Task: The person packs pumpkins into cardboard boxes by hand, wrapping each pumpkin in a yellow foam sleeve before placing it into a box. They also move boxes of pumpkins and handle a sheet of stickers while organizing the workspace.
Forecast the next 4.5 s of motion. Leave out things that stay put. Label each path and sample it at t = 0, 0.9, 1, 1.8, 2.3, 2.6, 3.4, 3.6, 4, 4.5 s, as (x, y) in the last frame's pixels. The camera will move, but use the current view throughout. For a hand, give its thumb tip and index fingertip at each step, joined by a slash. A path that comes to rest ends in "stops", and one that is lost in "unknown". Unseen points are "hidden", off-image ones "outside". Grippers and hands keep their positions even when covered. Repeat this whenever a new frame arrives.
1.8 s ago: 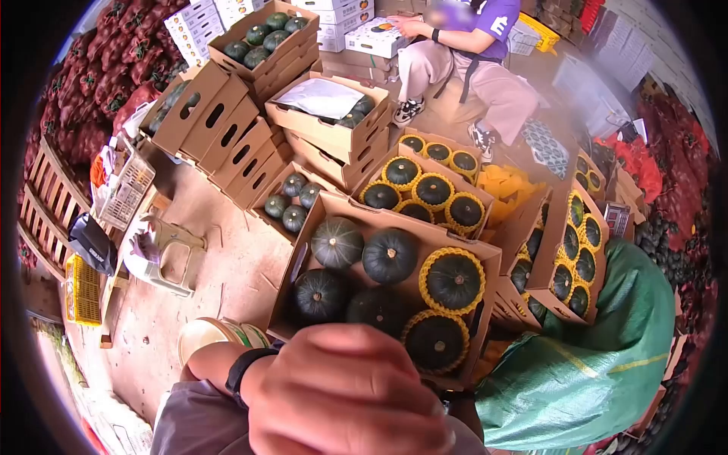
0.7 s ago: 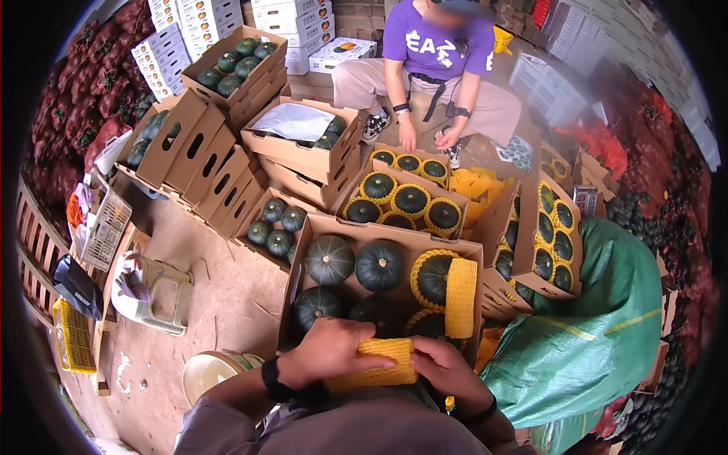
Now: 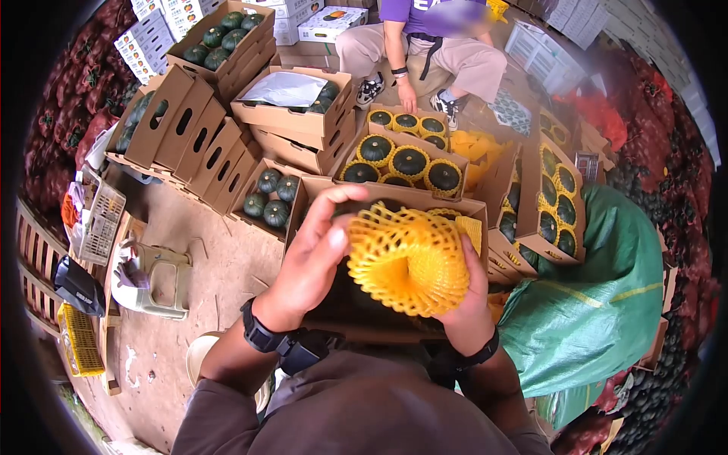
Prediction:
dark green pumpkin: (384, 230) (383, 241) (392, 253) (375, 263) (380, 225) (386, 225) stops
yellow foam sleeve: (407, 262) (388, 238) (399, 242) (380, 248) (381, 216) (405, 211) stops
yellow foam sleeve: (469, 233) (469, 233) (469, 233) (469, 233) (469, 233) (469, 256) (453, 273) (439, 295) (419, 321) (339, 258)
left hand: (356, 231)/(376, 214) (381, 211)/(378, 202) (378, 217)/(394, 213) (329, 249)/(374, 234) (323, 225)/(345, 227) (341, 226)/(348, 216) (415, 303)/(424, 283) (391, 274)/(411, 271) (401, 321)/(389, 309) (251, 277)/(334, 217)
right hand: (461, 250)/(419, 220) (412, 238)/(409, 216) (428, 236)/(417, 220) (382, 276)/(407, 206) (378, 255)/(370, 211) (461, 248)/(468, 214) (444, 271)/(454, 263) (471, 279)/(436, 253) (465, 287)/(437, 281) (384, 318)/(387, 269)

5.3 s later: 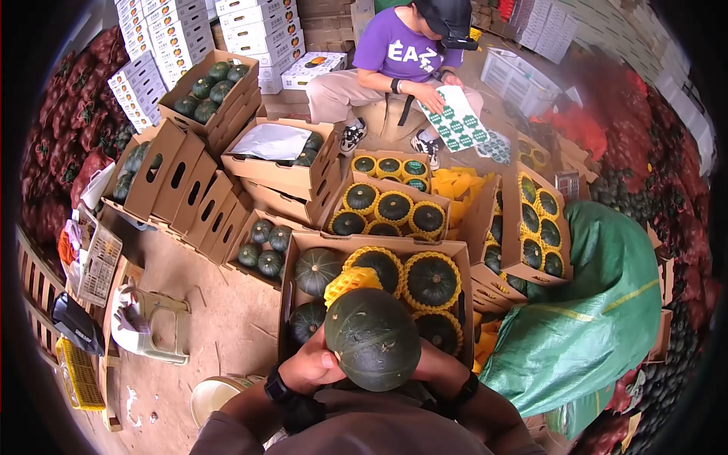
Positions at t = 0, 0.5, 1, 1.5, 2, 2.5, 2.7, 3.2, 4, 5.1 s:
dark green pumpkin: (372, 339) (370, 311) (359, 328) (365, 338) (372, 331) stops
yellow foam sleeve: (350, 284) (373, 302) (358, 327) (361, 337) (376, 327) stops
yellow foam sleeve: hidden hidden hidden hidden hidden (478, 331) (534, 282) (280, 306) (391, 294) (260, 331)
yellow foam sleeve: hidden hidden hidden hidden hidden hidden (500, 337) (408, 286) stops
left hand: (329, 360)/(358, 301) (376, 335)/(340, 277) (312, 314)/(351, 291) (323, 351)/(337, 310) (334, 361)/(344, 317) (348, 354)/(355, 311) (376, 346)/(378, 296) (288, 314)/(290, 298) (385, 341)/(369, 291) (184, 364)/(252, 288)
right hand: (386, 325)/(368, 310) (407, 307)/(420, 284) (378, 346)/(392, 280) (365, 368)/(348, 325) (496, 320)/(492, 317) (475, 330)/(474, 330) (523, 310)/(513, 310) (437, 261)/(440, 236) (383, 306)/(400, 291) (308, 348)/(286, 325)

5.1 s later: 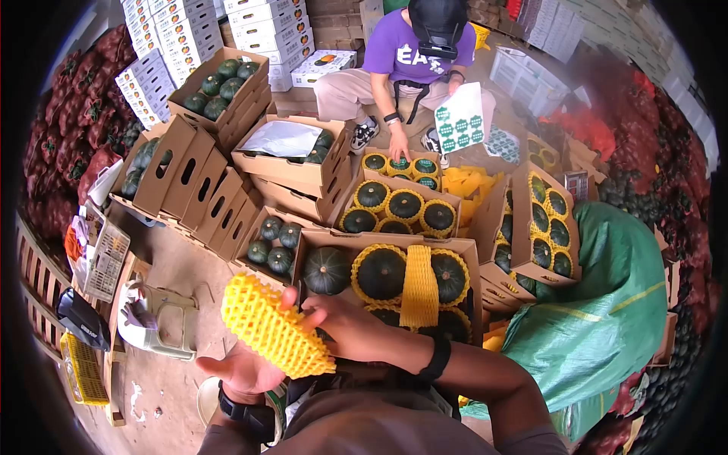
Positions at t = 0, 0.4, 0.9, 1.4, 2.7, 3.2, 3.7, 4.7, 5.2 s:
dark green pumpkin: (322, 332) (316, 336) (314, 335) (332, 311) (316, 339) (316, 330) stops
yellow foam sleeve: (276, 326) (254, 314) (302, 276) (333, 293) (299, 338) (312, 322) stops
yellow foam sleeve: (420, 286) (420, 286) (420, 286) (420, 286) (420, 286) (427, 277) (400, 352) (340, 369) (275, 317)
left hand: (196, 360)/(267, 284) (238, 339)/(242, 284) (285, 329)/(312, 312) (340, 325)/(302, 278) (294, 351)/(286, 355) (294, 341)/(286, 339) (383, 359)/(360, 336) (313, 347)/(324, 347) (219, 357)/(271, 282)
right hand: (320, 344)/(298, 322) (331, 356)/(298, 318) (353, 314)/(338, 294) (370, 294)/(376, 273) (320, 359)/(302, 313) (429, 318)/(412, 299) (383, 354)/(381, 328) (356, 337)/(358, 336) (317, 296)/(310, 266)

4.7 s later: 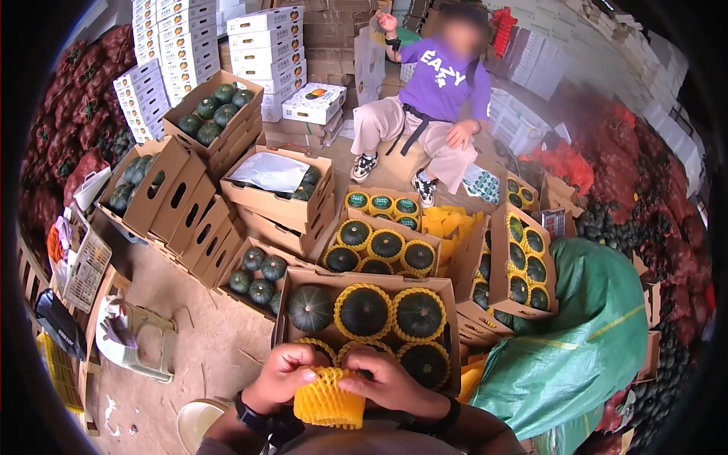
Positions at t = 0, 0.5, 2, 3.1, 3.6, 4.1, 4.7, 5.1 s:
cardboard box of pumpkins: (364, 336) (364, 336) (364, 336) (364, 336) (364, 336) (367, 334) (386, 248) (389, 247)
striped green pumpkin: (311, 308) (308, 307) (333, 352) (330, 335) (313, 307) (367, 217) stops
yellow foam sleeve: (330, 399) (269, 351) (318, 320) (321, 336) (308, 306) (367, 218) stops
left hand: (307, 379)/(315, 379) (219, 386)/(267, 318) (321, 373)/(309, 325) (275, 331)/(286, 319) (280, 337)/(271, 340) (290, 370)/(285, 332) (206, 319)/(213, 318) (220, 323)/(229, 326)
right hand: (348, 370)/(348, 369) (307, 332)/(300, 302) (357, 324)/(363, 317) (313, 355)/(319, 291) (307, 337)/(288, 295) (453, 372)/(447, 350) (438, 266)/(441, 256) (305, 318)/(306, 317)

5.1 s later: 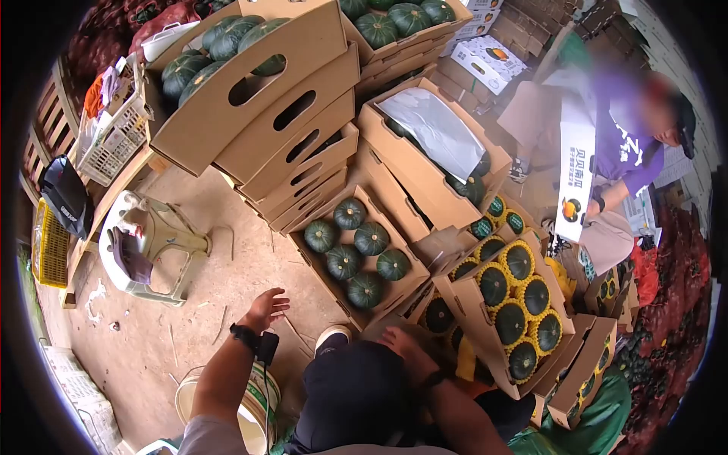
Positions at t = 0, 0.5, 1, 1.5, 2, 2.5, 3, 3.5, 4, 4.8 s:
cardboard box of pumpkins: (356, 253) (359, 250) (374, 309) outside outside outside (469, 449) (472, 435) outside outside
bunch of yellow foam sleeves: hidden hidden hidden hidden hidden hidden hidden (502, 441) outside outside
left hand: (276, 289)/(284, 291) (306, 256)/(305, 252) (275, 325)/(281, 304) unknown
right hand: (389, 331)/(387, 325) (392, 317)/(395, 309) (455, 354)/(462, 342) outside (496, 442)/(488, 437) outside outside/(580, 451) (488, 450)/(506, 445) outside outside

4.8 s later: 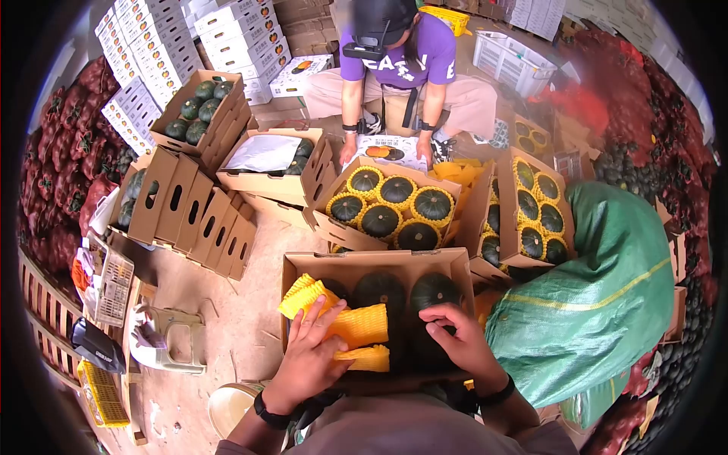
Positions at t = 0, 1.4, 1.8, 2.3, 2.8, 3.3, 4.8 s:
dark green pumpkin: (436, 293) (436, 293) (436, 293) (431, 297) (388, 302) (406, 317) (428, 283)
yellow foam sleeve: (364, 358) (434, 337) (425, 356) (370, 323) (344, 296) (407, 295) (423, 284)
bunch of yellow foam sleeves: (332, 315) (310, 320) (310, 320) (310, 320) (310, 320) (310, 320) (337, 316)
left hand: (347, 361)/(342, 346) (421, 341)/(430, 327) (410, 358)/(411, 344) (307, 336)/(369, 287) (382, 348)/(372, 292) (410, 352)/(379, 293) (352, 330)/(358, 306)
right hand: (427, 329)/(422, 312) (463, 322)/(447, 305) (494, 306)/(455, 290) (411, 329)/(407, 290) (452, 311)/(440, 284) (449, 299)/(463, 295) (430, 311)/(418, 277)

